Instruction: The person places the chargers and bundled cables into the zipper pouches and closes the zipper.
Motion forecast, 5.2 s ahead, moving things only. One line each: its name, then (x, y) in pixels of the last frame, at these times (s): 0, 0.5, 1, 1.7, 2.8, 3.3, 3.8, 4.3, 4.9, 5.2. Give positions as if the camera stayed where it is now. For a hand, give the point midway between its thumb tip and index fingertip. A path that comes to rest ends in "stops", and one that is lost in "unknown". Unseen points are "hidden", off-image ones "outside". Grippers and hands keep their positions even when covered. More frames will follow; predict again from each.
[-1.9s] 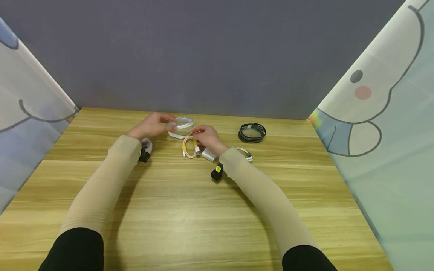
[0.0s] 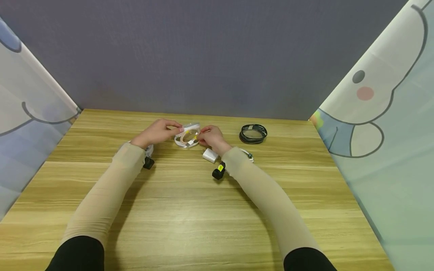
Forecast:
white charger block: (210, 156) (210, 156) (210, 156) (210, 156) (210, 156) (207, 158) (202, 160) (198, 148) (192, 143) (193, 138)
right hand: (196, 134) (197, 133) (194, 134) (194, 138) (208, 153) (205, 159) (200, 161) (196, 149) (190, 143) (193, 138)

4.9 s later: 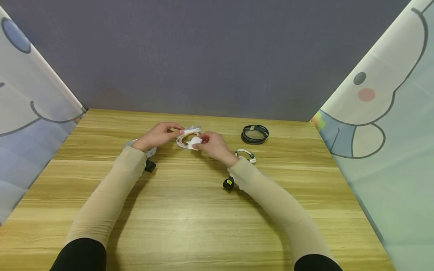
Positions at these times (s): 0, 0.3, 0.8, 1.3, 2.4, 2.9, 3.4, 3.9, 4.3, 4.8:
left hand: (181, 130) (182, 130) (183, 130) (183, 130) (188, 144) (185, 140) (185, 139) (183, 137) (185, 140) (183, 143)
right hand: (193, 143) (195, 138) (195, 141) (195, 137) (202, 136) (199, 144) (197, 149) (190, 152) (191, 152) (203, 143)

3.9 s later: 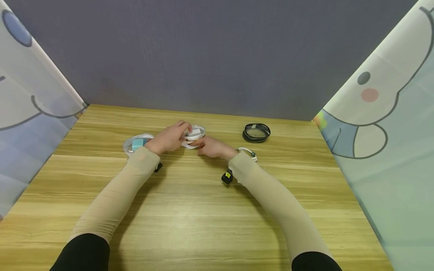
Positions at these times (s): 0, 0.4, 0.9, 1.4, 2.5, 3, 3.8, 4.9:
clear round pouch with white zipper: (194, 137) (194, 137) (193, 138) (194, 141) (194, 152) stops
coiled pale cable with yellow ties: (193, 139) (193, 139) (192, 139) (194, 143) (193, 153) stops
white charger block: (195, 133) (194, 135) (195, 138) (195, 141) (193, 153) stops
left hand: (185, 135) (186, 138) (184, 141) (188, 148) (186, 159) stops
right hand: (191, 150) (192, 149) (204, 141) (204, 142) (200, 143) (200, 148) stops

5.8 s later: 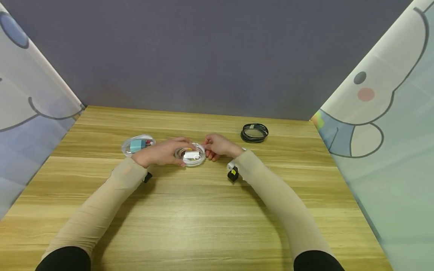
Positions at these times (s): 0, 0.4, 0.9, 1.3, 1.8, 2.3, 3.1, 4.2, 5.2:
white charger block: (191, 155) (190, 155) (191, 157) (191, 156) (191, 156) (196, 153) (198, 152) (198, 152) (198, 149)
right hand: (201, 149) (201, 149) (202, 151) (205, 153) (206, 158) (208, 149) (206, 148) (209, 155) (205, 160)

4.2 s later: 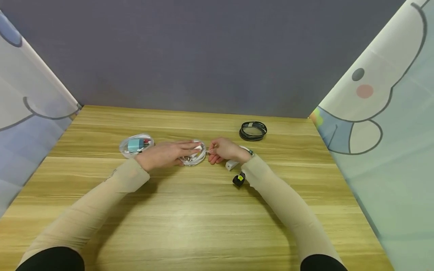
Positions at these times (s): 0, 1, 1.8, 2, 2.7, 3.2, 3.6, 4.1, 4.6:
clear round pouch with white zipper: (193, 153) (194, 150) (193, 149) (193, 148) (195, 147) stops
white charger block: (197, 151) (196, 147) (194, 148) (194, 148) (195, 146) stops
left hand: (189, 161) (194, 155) (189, 151) (190, 150) (191, 148) stops
right hand: (207, 154) (204, 159) (205, 149) (206, 151) (203, 157) (199, 157) (199, 156) (200, 152) (215, 145)

